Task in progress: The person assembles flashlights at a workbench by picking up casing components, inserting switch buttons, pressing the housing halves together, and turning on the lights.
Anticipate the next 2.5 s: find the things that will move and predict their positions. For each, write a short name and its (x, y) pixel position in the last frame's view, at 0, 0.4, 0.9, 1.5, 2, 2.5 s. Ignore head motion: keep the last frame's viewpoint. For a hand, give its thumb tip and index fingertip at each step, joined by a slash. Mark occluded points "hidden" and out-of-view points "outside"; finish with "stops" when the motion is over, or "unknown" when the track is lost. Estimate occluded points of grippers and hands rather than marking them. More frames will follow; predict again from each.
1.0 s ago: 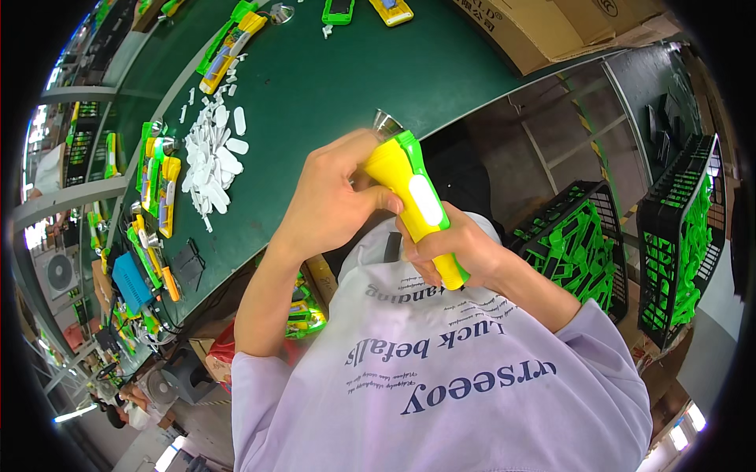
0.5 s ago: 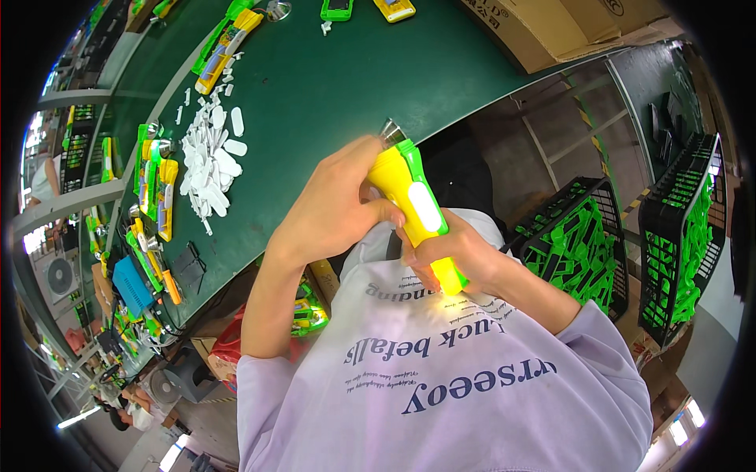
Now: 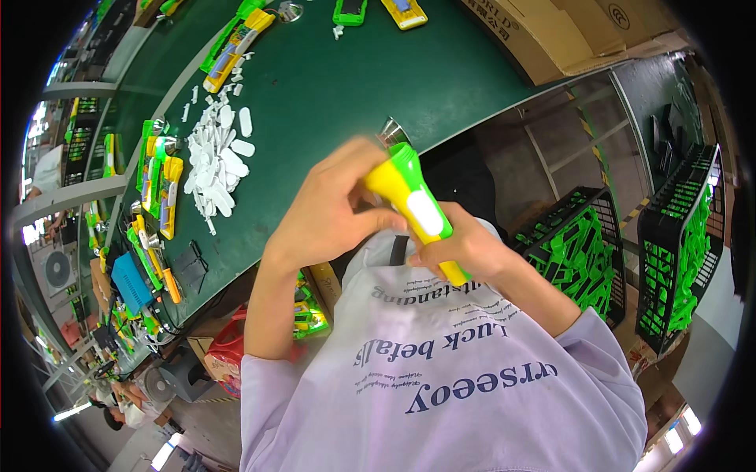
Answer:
green and yellow flashlight: (417, 210) (387, 194) (154, 45) (155, 54) (157, 60) (157, 60)
green and yellow flashlight: (170, 6) (170, 6) (170, 6) (184, 0) outside (366, 171)
left hand: (405, 226)/(379, 170) (375, 237)/(365, 180) (162, 57)/(163, 68) (188, 2)/outside outside (368, 237)/(399, 223)
right hand: (418, 259)/(416, 240) (425, 200)/(416, 166) (424, 110)/(424, 83) (432, 115)/(429, 100) (427, 119)/(421, 95) (391, 160)/(358, 165)

